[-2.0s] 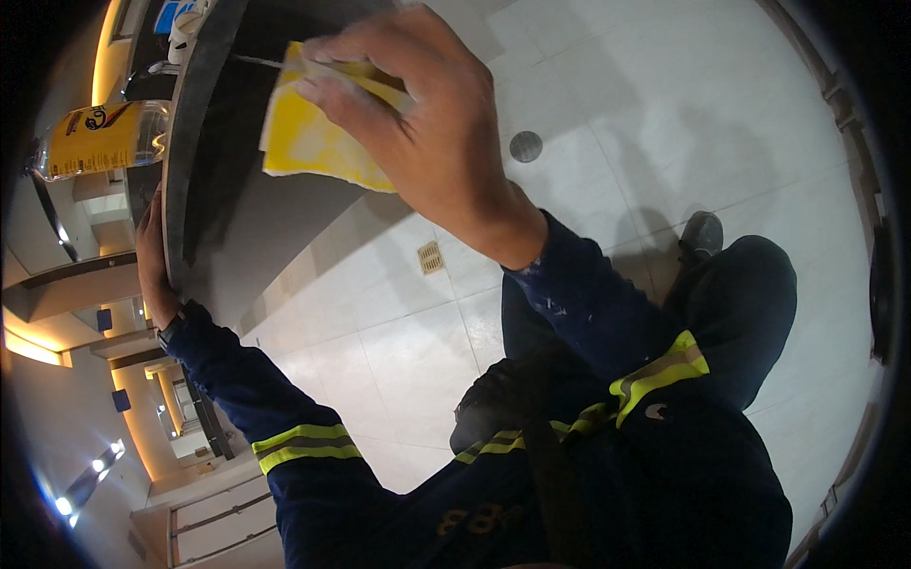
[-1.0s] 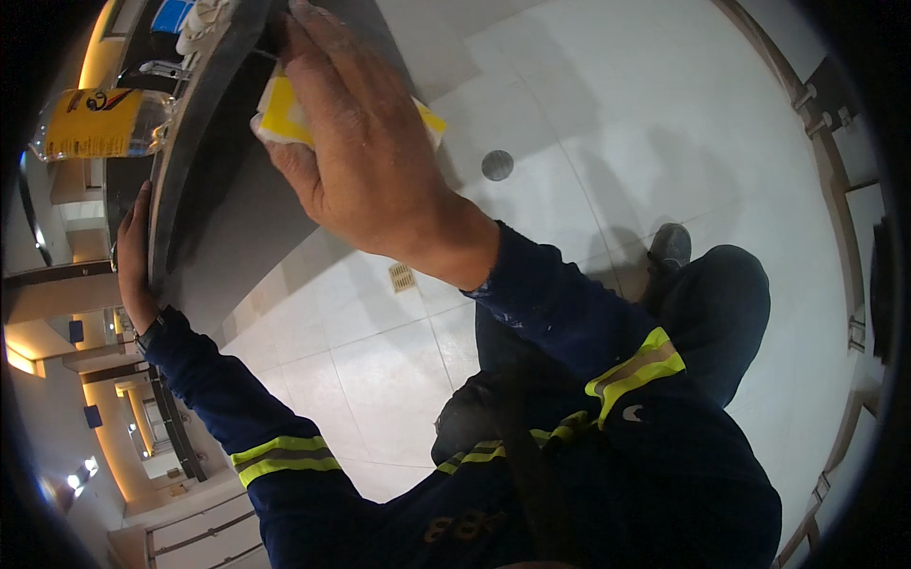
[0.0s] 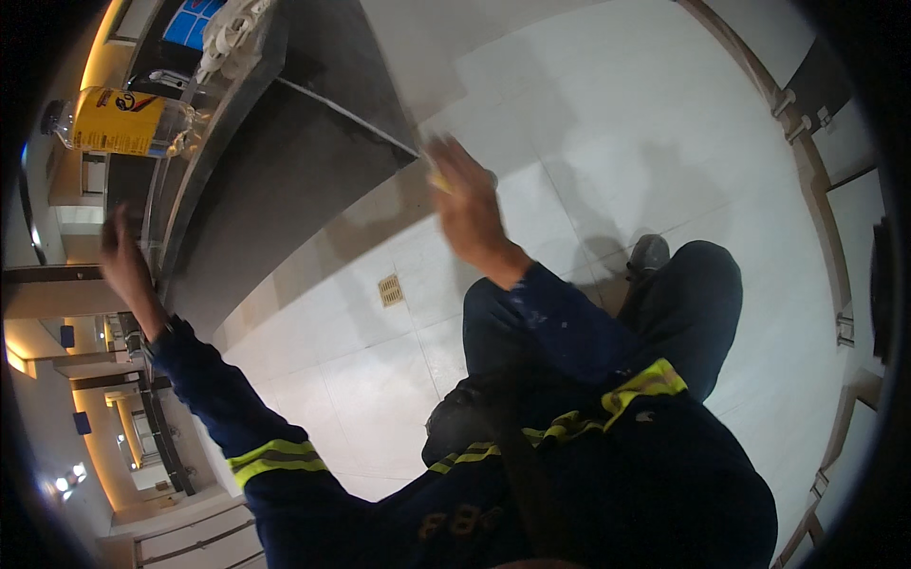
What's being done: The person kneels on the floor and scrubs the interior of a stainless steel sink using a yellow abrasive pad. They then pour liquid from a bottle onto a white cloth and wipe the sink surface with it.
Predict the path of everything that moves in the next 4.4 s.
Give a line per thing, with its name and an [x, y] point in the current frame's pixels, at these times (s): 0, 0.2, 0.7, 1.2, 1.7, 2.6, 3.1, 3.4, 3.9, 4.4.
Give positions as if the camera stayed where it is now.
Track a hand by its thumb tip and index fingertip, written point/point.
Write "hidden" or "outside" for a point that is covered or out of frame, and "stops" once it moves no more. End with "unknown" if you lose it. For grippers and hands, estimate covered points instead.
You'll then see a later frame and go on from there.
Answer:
yellow abrasive sandpaper pad: [440, 179] [523, 182] [535, 208] [514, 203] [511, 203] [514, 201] [502, 159] outside [120, 257] [182, 206]
left hand: [119, 214]/[119, 206] [290, 235]/[271, 196] [397, 210]/[413, 150] [371, 207]/[367, 112] [420, 265]/[414, 190] [349, 255]/[354, 139] [423, 298]/[408, 199] [214, 272]/[139, 168] [101, 261]/[90, 240] [155, 210]/[145, 207]
right hand: [436, 183]/[433, 142] [526, 186]/[525, 174] [539, 182]/[533, 179] [530, 170]/[517, 173] [529, 166]/[515, 170] [528, 170]/[517, 169] [515, 128]/[501, 126] outside unknown

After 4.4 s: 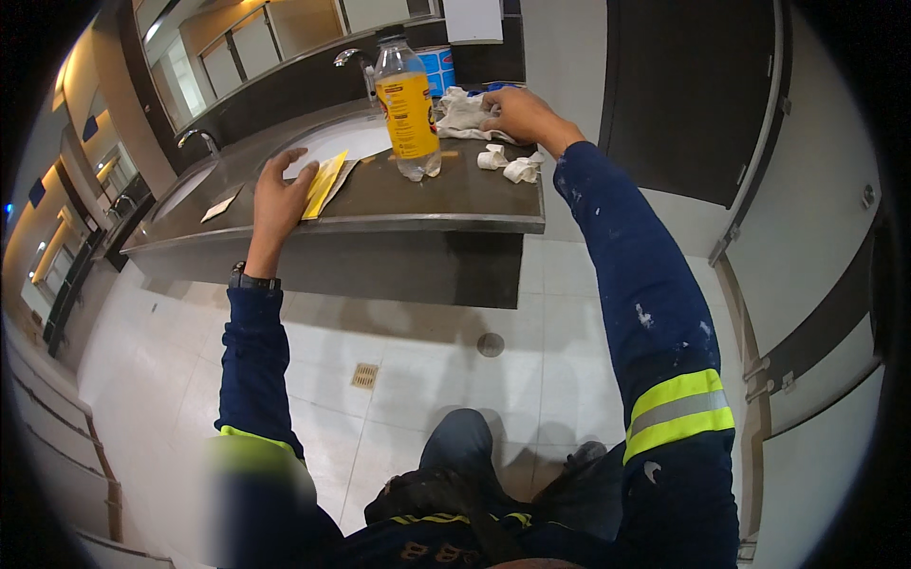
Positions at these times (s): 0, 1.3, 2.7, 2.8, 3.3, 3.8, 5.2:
yellow abrasive sandpaper pad: [325, 185] [302, 179] stops
plastic bottle with yellow label: [407, 111] [463, 307] [514, 343] [516, 344] [519, 340] [516, 340] [381, 111]
stained white cloth: [470, 115] [568, 356] [553, 395] [554, 396] [553, 397] [554, 397] [500, 262]
left hand: [313, 166]/[301, 151] [462, 362]/[456, 290] [499, 364]/[511, 321] [502, 364]/[514, 322] [509, 358]/[518, 322] [506, 359]/[514, 317] [400, 126]/[381, 114]
right hand: [479, 128]/[485, 107] [597, 340]/[584, 315] [579, 366]/[561, 354] [580, 366]/[562, 354] [579, 367]/[562, 354] [579, 362]/[562, 345] [507, 243]/[520, 223]

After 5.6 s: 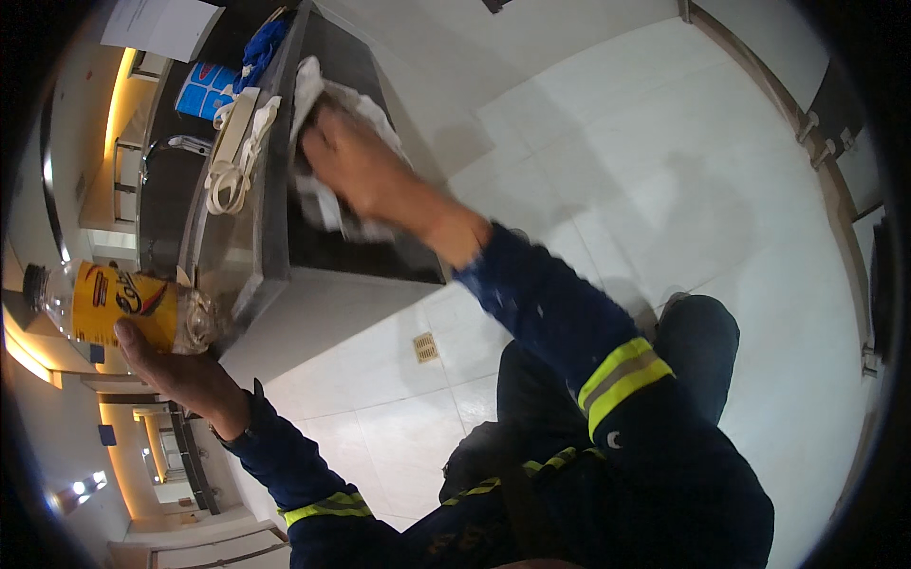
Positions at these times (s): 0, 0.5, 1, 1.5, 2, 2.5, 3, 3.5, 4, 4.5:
plastic bottle with yellow label: [124, 306] [124, 347] [113, 367] [117, 311] [125, 302] [126, 285] [134, 272] [129, 312] [137, 344] [145, 286]
stained white cloth: [335, 142] [343, 49] [356, 124] [340, 220] [292, 162] [290, 262] [287, 108] [293, 57] [305, 19] [319, 106]
left hand: [118, 329]/[124, 303] [121, 374]/[130, 326] [113, 384]/[125, 332] [112, 328]/[123, 294] [114, 322]/[125, 288] [123, 297]/[131, 273] [130, 278]/[136, 265] [125, 324]/[125, 300] [141, 354]/[134, 335] [133, 295]/[140, 276]
right hand: [304, 140]/[301, 123] [322, 39]/[307, 29] [352, 126]/[349, 99] [308, 301]/[304, 211] [288, 158]/[273, 109] [298, 261]/[255, 185] [279, 95]/[283, 90] [296, 41]/[296, 47] [304, 2]/[307, 9] [318, 86]/[299, 69]

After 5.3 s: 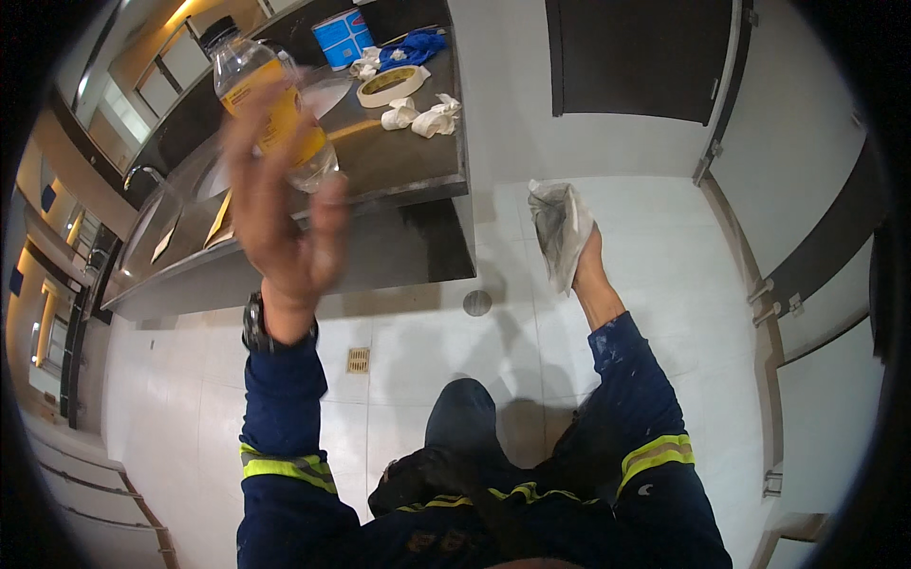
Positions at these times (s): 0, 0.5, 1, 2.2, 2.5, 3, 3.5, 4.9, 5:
stained white cloth: [561, 232] [543, 236] [550, 222] [483, 100] [462, 57] [484, 149] [436, 229] [474, 243] [456, 221]
crumpled masking tape strips: [423, 115] [444, 106] hidden [424, 67] stops
left hand: [348, 160]/[303, 79] [432, 90]/[424, 75] [423, 50]/[418, 42] [177, 192]/[178, 175] [178, 203]/[178, 179] [190, 188]/[190, 164] [198, 176]/[197, 156] [180, 184]/[175, 166] [176, 189]/[171, 174]
right hand: [572, 194]/[546, 191] [555, 204]/[530, 207] [574, 196]/[552, 180] [489, 80]/[466, 84] [473, 44]/[456, 52] [473, 161]/[469, 147] [458, 217]/[460, 198] [448, 282]/[454, 249] [424, 265]/[440, 226]

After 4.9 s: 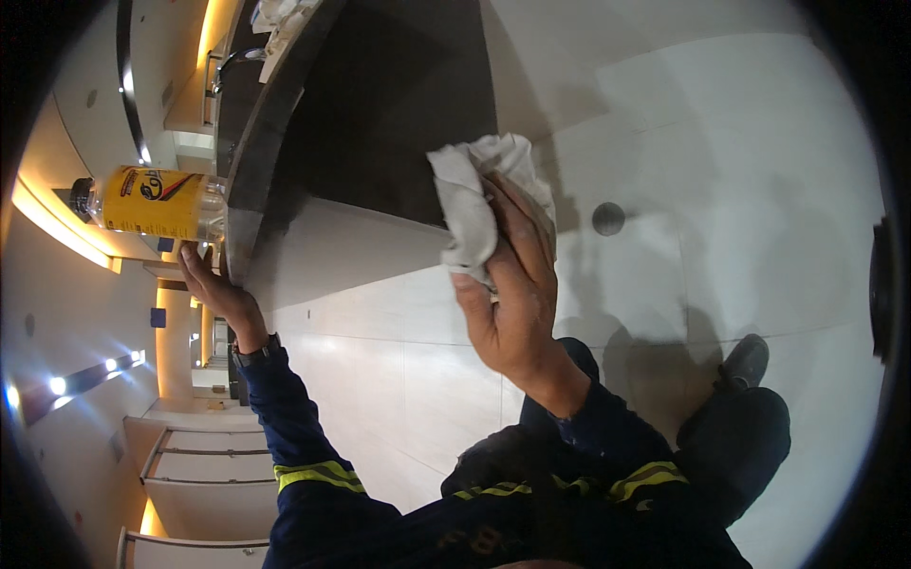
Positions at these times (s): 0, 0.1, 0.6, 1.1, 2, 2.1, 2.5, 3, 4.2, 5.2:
stained white cloth: [481, 199] [419, 184] [381, 145] [431, 190] [404, 209] [452, 224] [597, 277] [399, 345] [387, 304] [283, 281]
left hand: [183, 254]/[184, 233] [184, 258]/[186, 239] [191, 251]/[192, 231] [192, 246]/[198, 224] [197, 237]/[193, 216] [195, 239]/[191, 219] [183, 263]/[180, 233] [383, 387]/[346, 345] [459, 384]/[388, 326] [297, 276]/[270, 283]
right hand: [444, 276]/[449, 218] [385, 271]/[390, 206] [339, 255]/[337, 213] [411, 235]/[427, 209] [361, 189]/[400, 172] [435, 213]/[469, 202] [607, 219]/[611, 221] [413, 339]/[419, 315] [415, 362]/[412, 317] [611, 268]/[591, 197]

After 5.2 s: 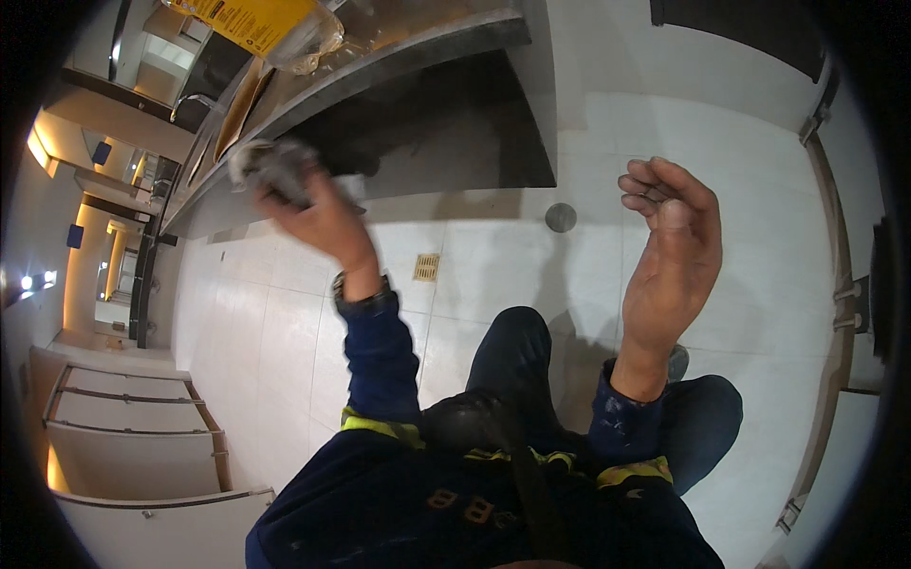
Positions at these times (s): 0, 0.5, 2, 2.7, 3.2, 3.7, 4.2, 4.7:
stained white cloth: [285, 171] [476, 91] [489, 181] [504, 286] [501, 293] [487, 286] [448, 291] [497, 138]
left hand: [305, 168]/[266, 171] [542, 135]/[494, 72] [505, 224]/[538, 204] [482, 303]/[498, 279] [477, 306]/[491, 286] [463, 301]/[474, 282] [410, 273]/[426, 249] [526, 186]/[575, 153]
right hand: [673, 206]/[659, 165] [651, 205]/[646, 164] [659, 190]/[658, 159] [476, 93]/[528, 85] [495, 168]/[543, 96] [534, 204]/[567, 167] [565, 186]/[573, 175] [654, 149]/[651, 142]

